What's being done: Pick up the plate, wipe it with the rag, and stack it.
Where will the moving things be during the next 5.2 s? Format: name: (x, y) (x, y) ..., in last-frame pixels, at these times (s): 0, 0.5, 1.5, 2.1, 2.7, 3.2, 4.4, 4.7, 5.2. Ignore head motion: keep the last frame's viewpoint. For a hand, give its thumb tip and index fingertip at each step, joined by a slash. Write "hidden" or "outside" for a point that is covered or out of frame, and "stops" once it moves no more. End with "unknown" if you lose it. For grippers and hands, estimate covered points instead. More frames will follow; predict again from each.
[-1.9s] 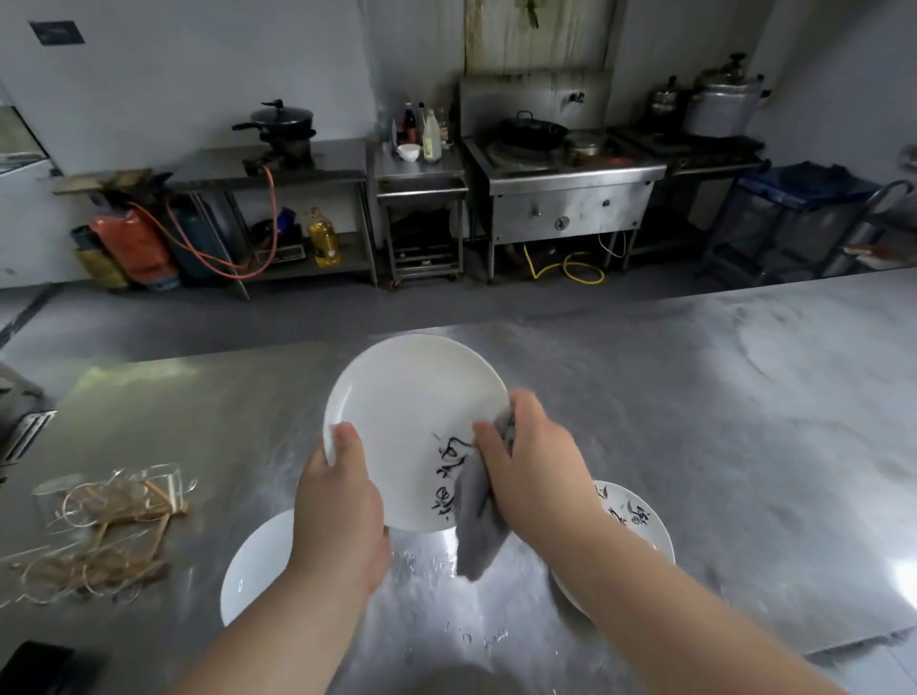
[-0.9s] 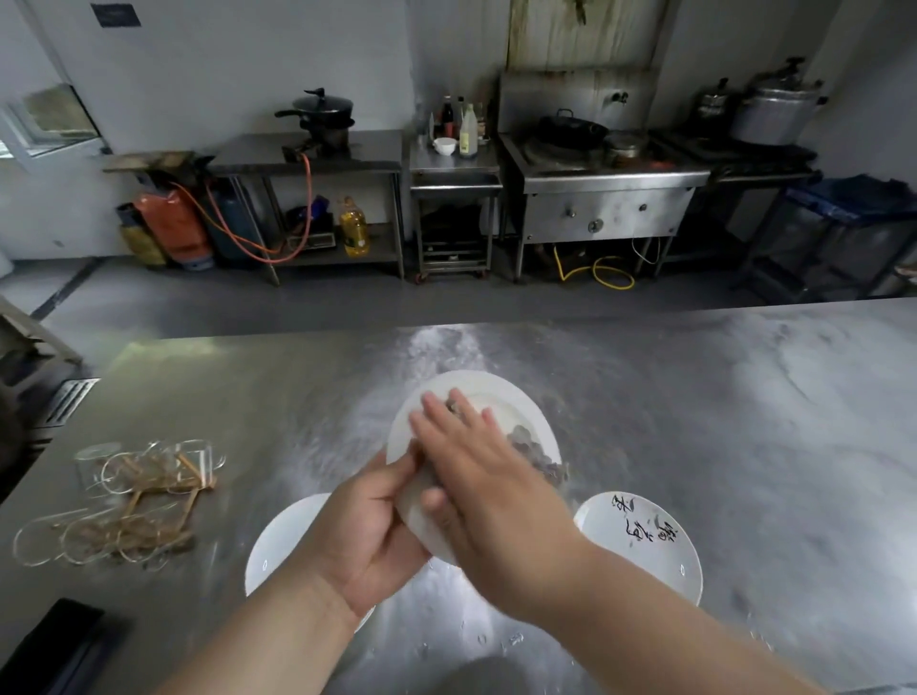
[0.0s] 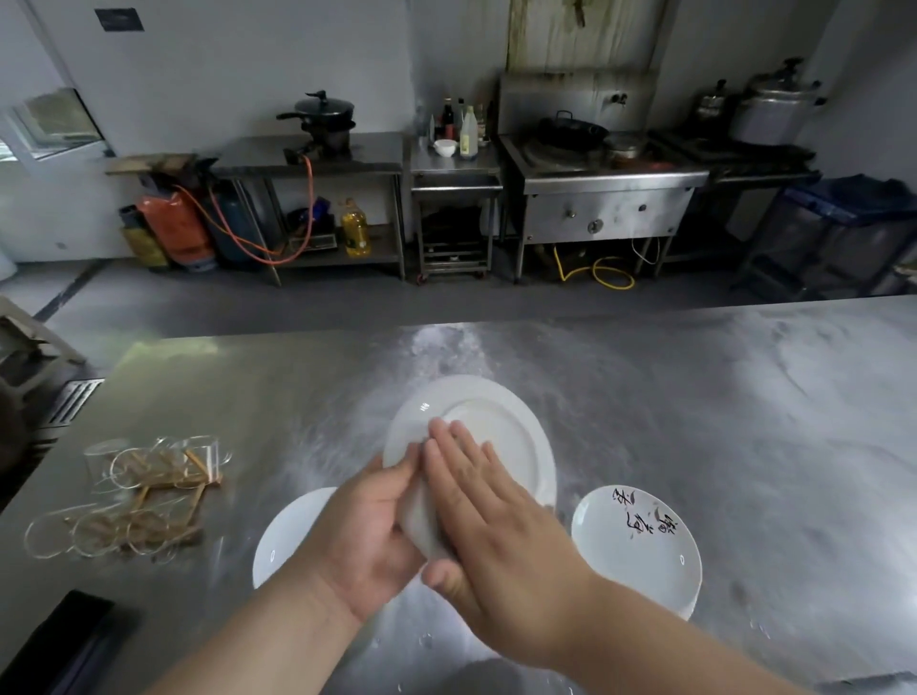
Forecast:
white plate with black calligraphy: (470, 467) (463, 509) (447, 494) (478, 482) (447, 468) (474, 479) (458, 474) (458, 418) (518, 419)
gray rag: (546, 506) (554, 540) (536, 545) (587, 501) (570, 516) (592, 486) (554, 564) (538, 498) (608, 468)
left hand: (425, 444)/(464, 435) (427, 475)/(453, 456) (393, 469)/(434, 450) (436, 460)/(457, 439) (386, 437)/(429, 430) (405, 435)/(450, 430) (406, 425)/(464, 432) (404, 398)/(441, 393) (453, 390)/(501, 389)
right hand: (424, 552)/(434, 446) (481, 403)/(468, 389) (502, 412)/(485, 408) (494, 372)/(487, 379) (503, 375)/(485, 344) (478, 375)/(468, 359) (519, 415)/(518, 386) (541, 356)/(538, 330) (566, 381)/(568, 344)

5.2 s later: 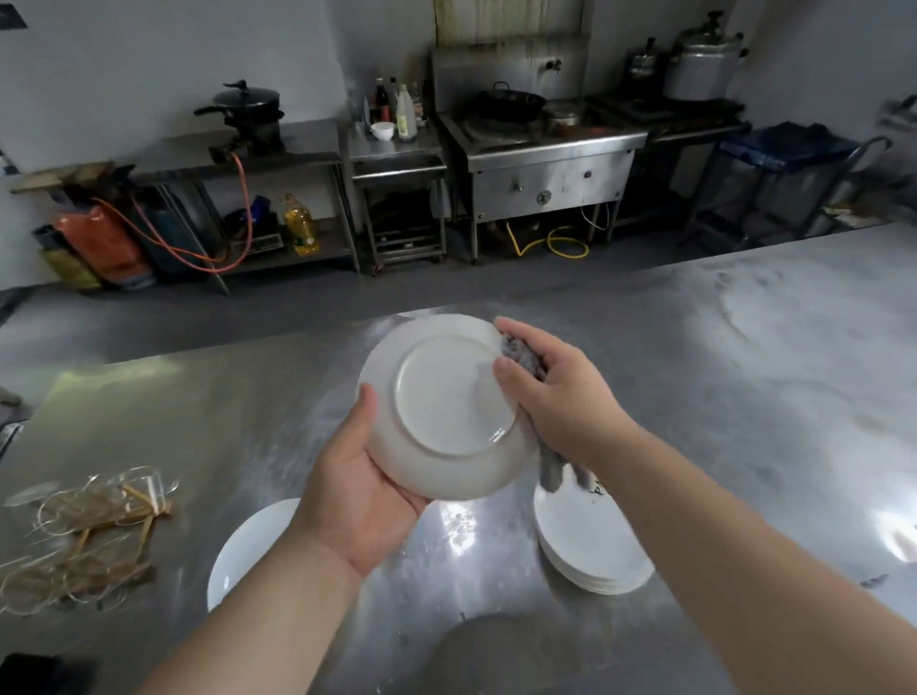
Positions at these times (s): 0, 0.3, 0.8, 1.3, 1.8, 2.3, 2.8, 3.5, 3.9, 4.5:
white plate with black calligraphy: (450, 407) (531, 430) (606, 460) (617, 500) (620, 490) (604, 511) (593, 512) stops
gray rag: (547, 444) (554, 460) (654, 547) (730, 571) (707, 533) (673, 513) (635, 479) (346, 533) (348, 540) (258, 476)
white plate with black calligraphy: (261, 559) (261, 559) (261, 559) (261, 559) (261, 559) (261, 559) (261, 559) (261, 559) (278, 569) (201, 518)
left hand: (376, 387)/(430, 378) (491, 409)/(562, 433) (556, 431)/(593, 434) (578, 473)/(572, 482) (558, 477)/(552, 461) (538, 493)/(530, 491) (507, 487)/(494, 486) (213, 590)/(197, 611) (219, 589)/(197, 616) (160, 565)/(187, 504)
right hand: (496, 362)/(497, 322) (533, 474)/(579, 416) (683, 460)/(662, 484) (675, 512)/(691, 527) (679, 491)/(680, 475) (661, 512)/(651, 488) (622, 477)/(622, 460) (333, 534)/(349, 527) (336, 542)/(341, 531) (253, 495)/(255, 464)

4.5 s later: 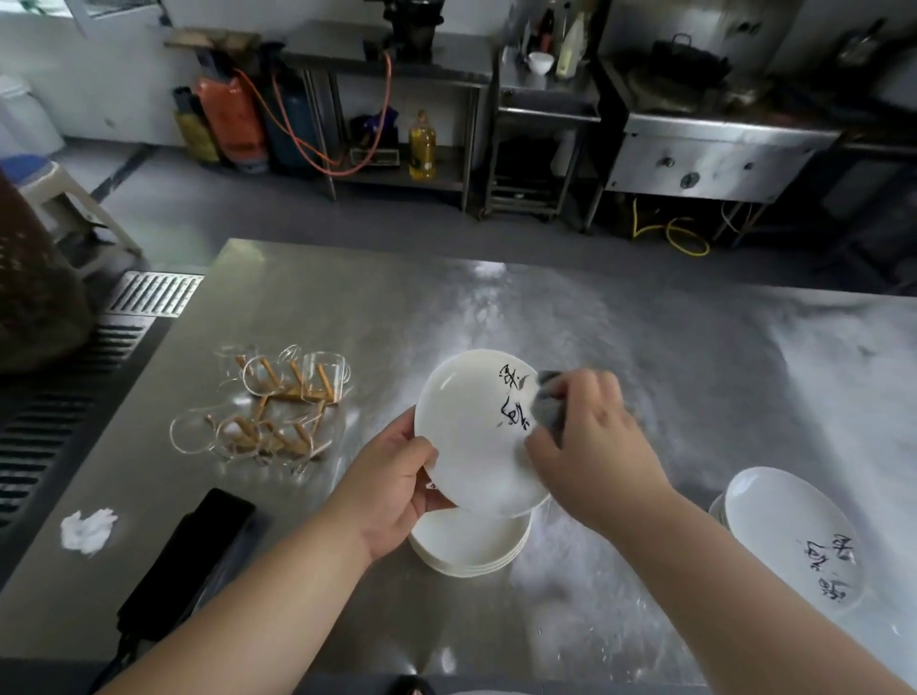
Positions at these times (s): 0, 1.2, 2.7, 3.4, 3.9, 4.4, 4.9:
gray rag: (549, 408) (505, 434) (575, 395) (586, 474) (647, 429) (723, 423) (778, 426)
white plate with black calligraphy: (484, 433) (511, 402) (530, 405) (554, 435) (637, 479) (698, 469) (757, 438)
left hand: (437, 465)/(461, 413) (450, 438)/(490, 380) (465, 447)/(494, 383) (490, 460)/(528, 417) (557, 447)/(595, 410) (644, 414)/(653, 405) (692, 410)/(740, 395)
right hand: (540, 426)/(546, 395) (468, 547)/(460, 421) (522, 502)/(560, 361) (562, 541)/(578, 415) (664, 463)/(619, 374) (727, 387)/(734, 343) (790, 356)/(816, 400)

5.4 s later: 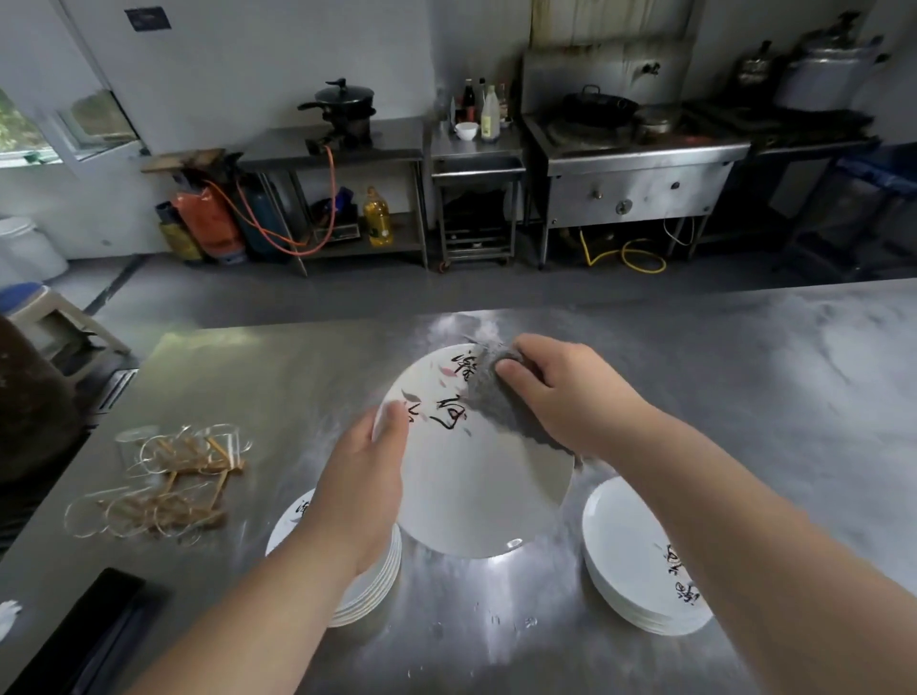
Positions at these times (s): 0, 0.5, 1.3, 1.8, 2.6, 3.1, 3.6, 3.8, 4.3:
gray rag: (502, 394) (513, 395) (563, 435) (600, 456) (589, 468) (599, 422) (598, 444) (548, 463) (530, 490)
white plate with black calligraphy: (476, 450) (497, 460) (508, 434) (534, 433) (540, 419) (559, 474) (551, 484) (551, 490) (545, 470)
left hand: (398, 391)/(421, 390) (425, 416)/(448, 414) (448, 422)/(470, 425) (462, 426)/(484, 418) (476, 409)/(497, 416) (457, 448)/(543, 476) (504, 449)/(521, 445) (499, 450)/(535, 443) (508, 440)/(533, 430)
right hand: (502, 360)/(530, 383) (522, 370)/(552, 392) (574, 412)/(589, 445) (591, 395)/(613, 421) (601, 430)/(609, 458) (610, 405)/(607, 427) (612, 425)/(607, 456) (571, 474)/(533, 435) (531, 547)/(524, 446)

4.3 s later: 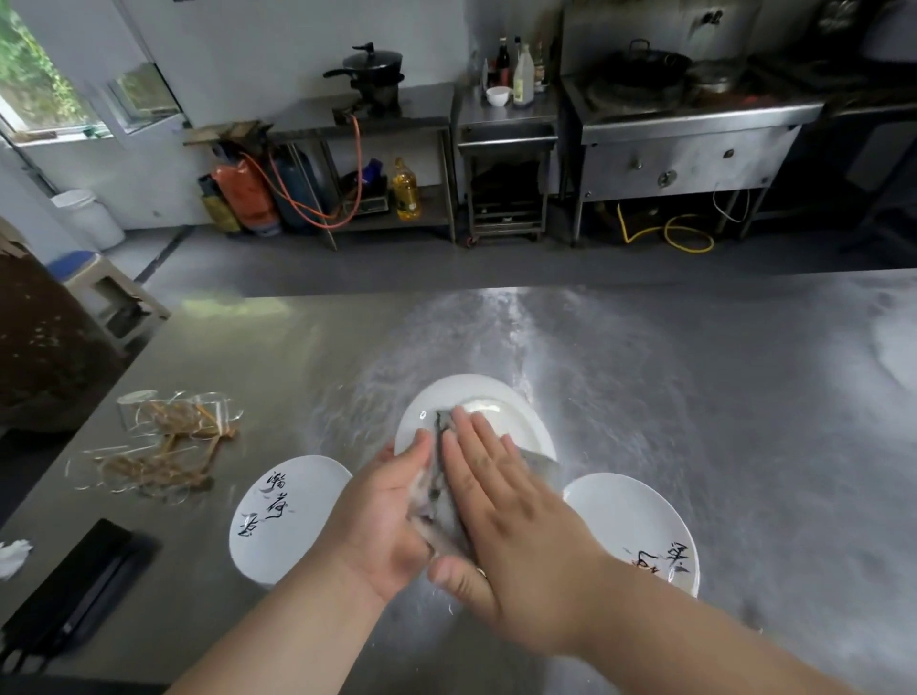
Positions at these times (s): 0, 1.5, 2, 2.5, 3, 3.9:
gray rag: (447, 487) (531, 410) (523, 420) (596, 512) (548, 494) (598, 378)
white plate with black calligraphy: (476, 466) (534, 506) (529, 516) (500, 462) (489, 418) (514, 404)
left hand: (436, 430)/(471, 421) (478, 418)/(520, 420) (459, 450)/(508, 447) (439, 412)/(487, 413) (437, 404)/(479, 395) (462, 381)/(508, 384)
right hand: (430, 549)/(453, 439) (534, 379)/(537, 410) (530, 387)/(543, 427) (538, 366)/(546, 401) (572, 353)/(553, 367) (608, 376)/(617, 372)

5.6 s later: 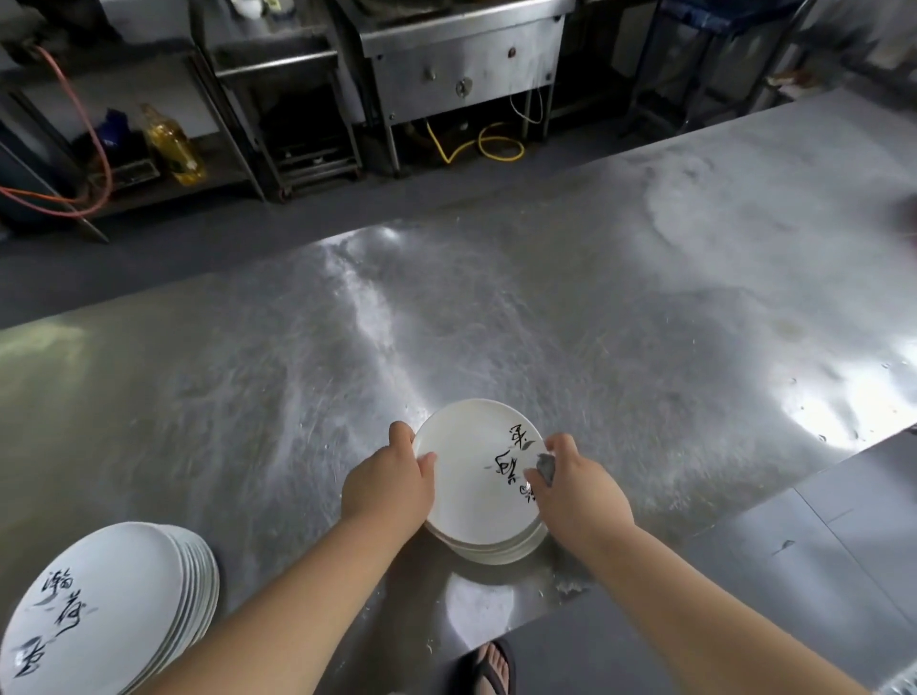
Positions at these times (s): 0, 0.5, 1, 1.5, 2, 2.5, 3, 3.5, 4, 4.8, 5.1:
gray rag: (546, 469) (529, 447) (225, 534) (184, 576) (79, 603) outside outside outside outside outside outside
white plate with black calligraphy: (92, 613) (92, 613) (92, 613) (94, 619) outside outside outside outside outside outside outside
left hand: (424, 446)/(406, 445) (399, 450)/(381, 439) (38, 613)/(29, 617) (30, 659)/outside outside outside outside outside outside outside outside
right hand: (534, 464)/(550, 448) (512, 441)/(528, 436) (213, 547)/(233, 546) (178, 572)/(194, 575) (54, 559)/(66, 559) outside outside outside outside outside outside

